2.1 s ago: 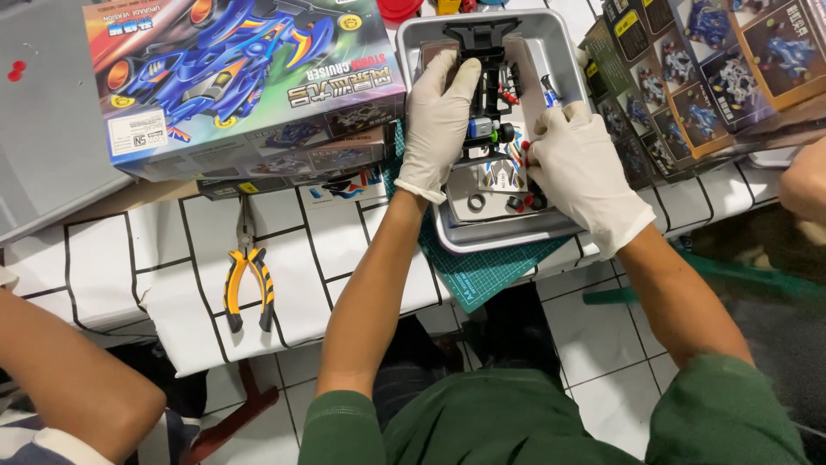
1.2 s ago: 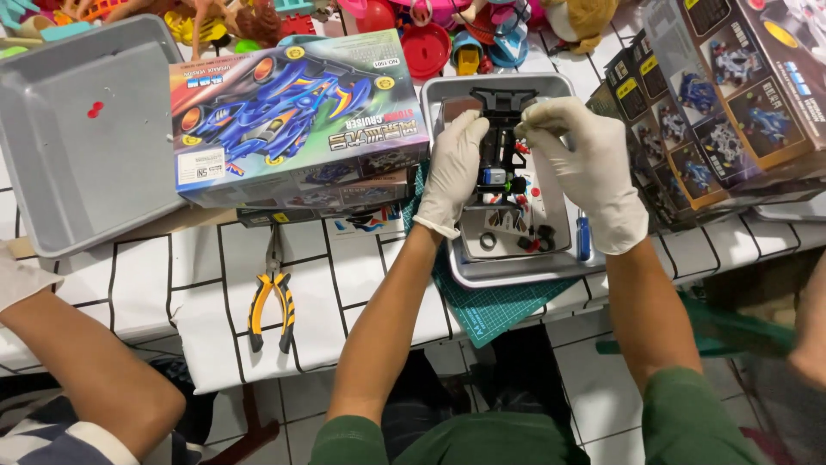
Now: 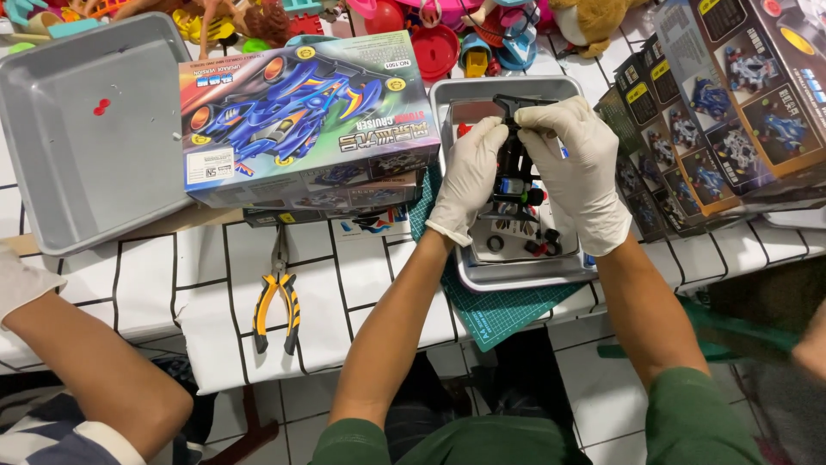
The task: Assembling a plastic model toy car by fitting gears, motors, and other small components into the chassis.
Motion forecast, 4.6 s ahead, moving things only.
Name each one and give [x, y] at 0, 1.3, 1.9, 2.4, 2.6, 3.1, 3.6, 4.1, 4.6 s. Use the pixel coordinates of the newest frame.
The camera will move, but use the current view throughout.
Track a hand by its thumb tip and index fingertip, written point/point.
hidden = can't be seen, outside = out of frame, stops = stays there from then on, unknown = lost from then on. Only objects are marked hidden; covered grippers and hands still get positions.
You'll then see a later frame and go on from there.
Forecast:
black toy car chassis: [516, 158] [516, 158] [514, 159] [514, 161] [514, 161] [516, 162] [512, 156] [493, 143] [494, 148]
left hand: [506, 123]/[504, 116] [510, 129]/[505, 148] [503, 131]/[492, 150] [510, 132]/[513, 130] [506, 131]/[502, 149] [509, 132]/[495, 154] [501, 126]/[490, 145] [480, 117]/[460, 113] [483, 121]/[461, 116]
right hand: [517, 124]/[518, 117] [530, 122]/[530, 119] [546, 119]/[538, 116] [534, 124]/[531, 119] [532, 128]/[530, 121] [536, 129]/[532, 122] [560, 108]/[559, 100] [530, 154]/[536, 149] [528, 156]/[532, 155]

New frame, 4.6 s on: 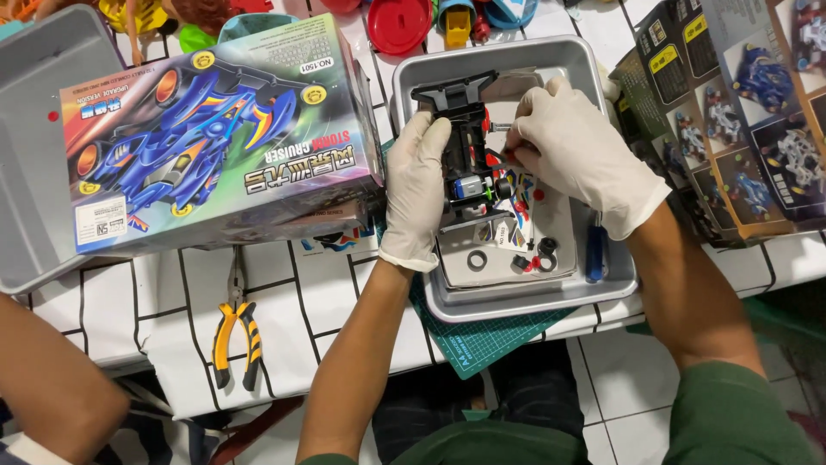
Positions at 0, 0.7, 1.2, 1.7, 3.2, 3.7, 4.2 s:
black wheel on metal axle: [505, 127] [512, 126] [521, 127] [521, 135] stops
left hand: [443, 123]/[426, 108] [445, 123]/[429, 105] [449, 122]/[456, 116] [456, 123]/[463, 123] [449, 129]/[439, 108] [452, 129]/[450, 110] [450, 129]/[448, 113]
right hand: [513, 153]/[520, 150] [533, 122]/[517, 122] [536, 142]/[530, 116] [529, 140]/[522, 135] [517, 163]/[514, 132] [514, 161]/[510, 148] [531, 134]/[535, 120]

